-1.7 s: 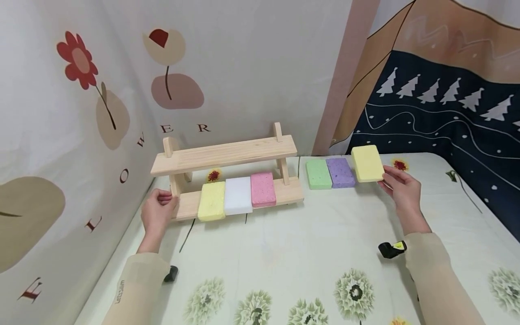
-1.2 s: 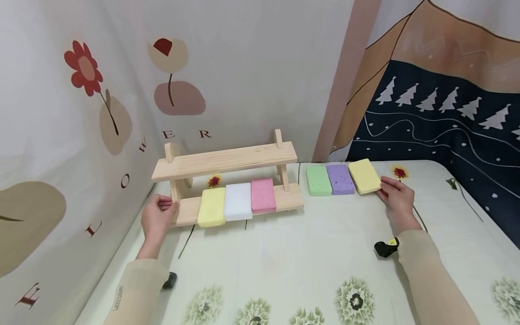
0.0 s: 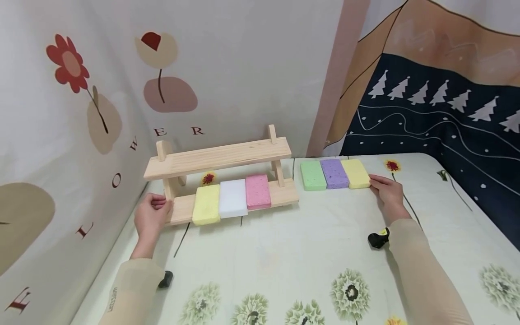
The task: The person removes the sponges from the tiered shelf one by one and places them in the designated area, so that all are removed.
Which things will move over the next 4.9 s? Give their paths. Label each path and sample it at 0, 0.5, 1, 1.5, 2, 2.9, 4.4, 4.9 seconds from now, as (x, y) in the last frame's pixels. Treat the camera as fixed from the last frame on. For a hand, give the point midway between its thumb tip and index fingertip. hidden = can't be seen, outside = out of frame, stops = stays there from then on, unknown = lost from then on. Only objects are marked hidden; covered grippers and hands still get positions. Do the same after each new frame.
pink sponge: (258, 192) (258, 192) (258, 192) (258, 192) (258, 192) (258, 192) (263, 192) (270, 194)
right hand: (364, 178) (366, 177) (373, 171) (352, 166) (313, 172) (264, 193) (268, 197) (276, 199)

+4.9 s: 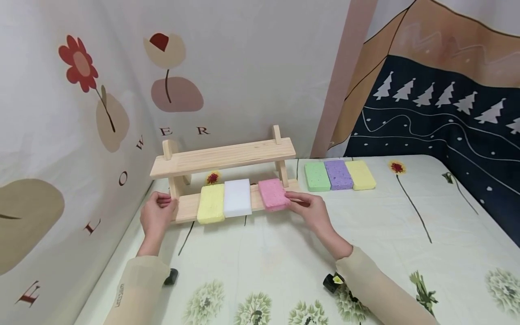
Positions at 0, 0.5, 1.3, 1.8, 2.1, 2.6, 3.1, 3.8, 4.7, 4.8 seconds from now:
pink sponge: (274, 194) (283, 195) (306, 193) (317, 194) (322, 196) (325, 201) stops
right hand: (280, 199) (291, 200) (316, 200) (325, 200) (330, 203) (333, 205) (332, 209) (332, 210) (323, 199) (320, 199)

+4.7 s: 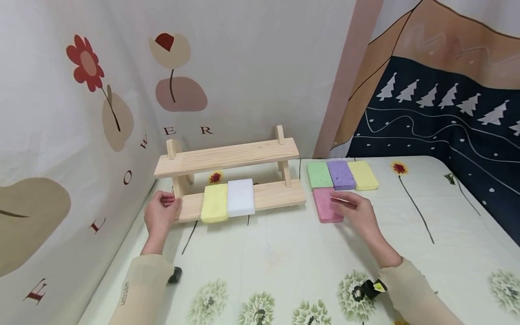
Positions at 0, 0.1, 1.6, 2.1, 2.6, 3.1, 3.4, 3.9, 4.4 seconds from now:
white sponge: (241, 197) (241, 197) (241, 197) (241, 197) (241, 197) (240, 197) (240, 197) (243, 198) (256, 199)
right hand: (326, 199) (323, 199) (263, 199) (251, 203) (245, 204) (244, 205) (244, 206) (249, 204) (264, 205)

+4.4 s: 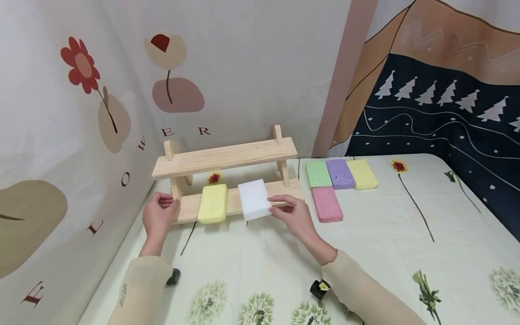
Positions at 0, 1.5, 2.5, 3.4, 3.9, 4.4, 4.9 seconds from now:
white sponge: (254, 200) (351, 194) (354, 202) stops
right hand: (262, 205) (360, 202) (364, 209) (361, 212) (362, 207) (361, 200) (345, 194)

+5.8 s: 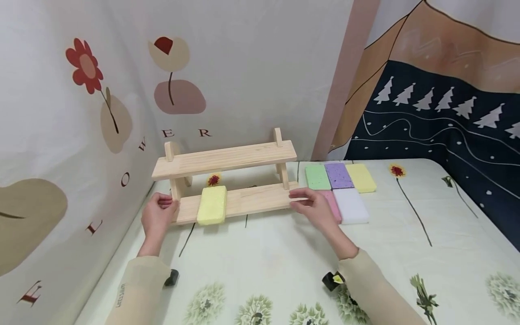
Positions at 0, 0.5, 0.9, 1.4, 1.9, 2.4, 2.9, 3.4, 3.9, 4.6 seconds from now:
yellow sponge: (212, 205) (212, 205) (212, 205) (211, 205) (215, 208) (233, 207) (264, 202) (309, 195) (348, 188) (378, 195)
right hand: (285, 198) (247, 206) (222, 209) (213, 209) (221, 212) (240, 211) (274, 207) (319, 201) (358, 196) (386, 202)

